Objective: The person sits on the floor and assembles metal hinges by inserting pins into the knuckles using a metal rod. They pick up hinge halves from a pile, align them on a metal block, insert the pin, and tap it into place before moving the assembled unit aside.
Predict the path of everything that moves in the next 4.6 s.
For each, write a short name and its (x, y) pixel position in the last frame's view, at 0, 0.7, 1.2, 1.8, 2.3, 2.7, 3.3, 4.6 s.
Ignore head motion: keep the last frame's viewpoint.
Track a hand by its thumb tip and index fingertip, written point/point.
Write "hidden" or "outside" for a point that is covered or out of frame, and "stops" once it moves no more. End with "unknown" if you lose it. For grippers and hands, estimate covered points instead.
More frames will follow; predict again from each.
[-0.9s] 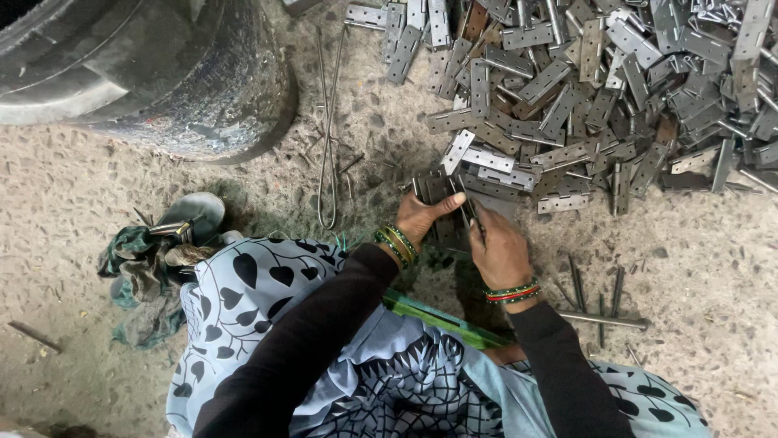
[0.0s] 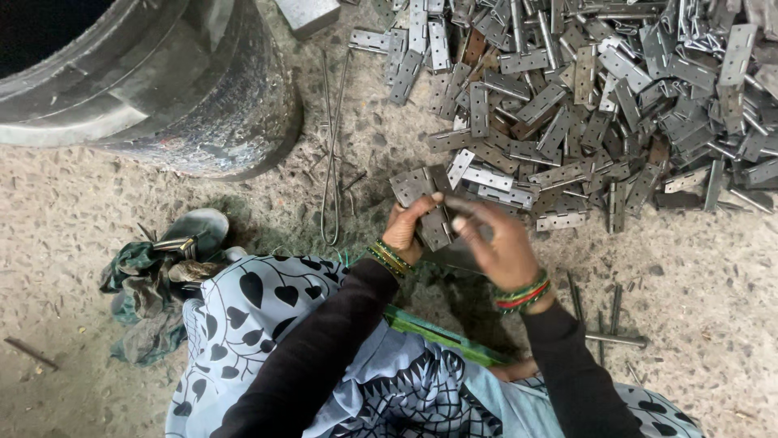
stack of metal hinges: (424, 204) (392, 181) (426, 205) (426, 204) (422, 197) (422, 202) (441, 218) (446, 220)
shiny steel hinge: (459, 167) (528, 142) (472, 241) hidden hidden hidden hidden hidden
silver steel hinge: (489, 178) (489, 178) (489, 178) (477, 174) (582, 183) (492, 223) (492, 214) hidden
left hand: (435, 197)/(436, 188) (408, 175)/(398, 165) (448, 202)/(444, 196) (435, 193)/(445, 184) (438, 190)/(435, 180) (439, 193)/(435, 184) (460, 213)/(455, 204) (461, 209)/(460, 202)
right hand: (465, 217)/(460, 201) (542, 163)/(540, 141) (485, 255)/(483, 232) (476, 190)/(484, 166) (578, 203)/(587, 181) (490, 248)/(506, 219) (495, 242)/(496, 223) (564, 215)/(599, 222)

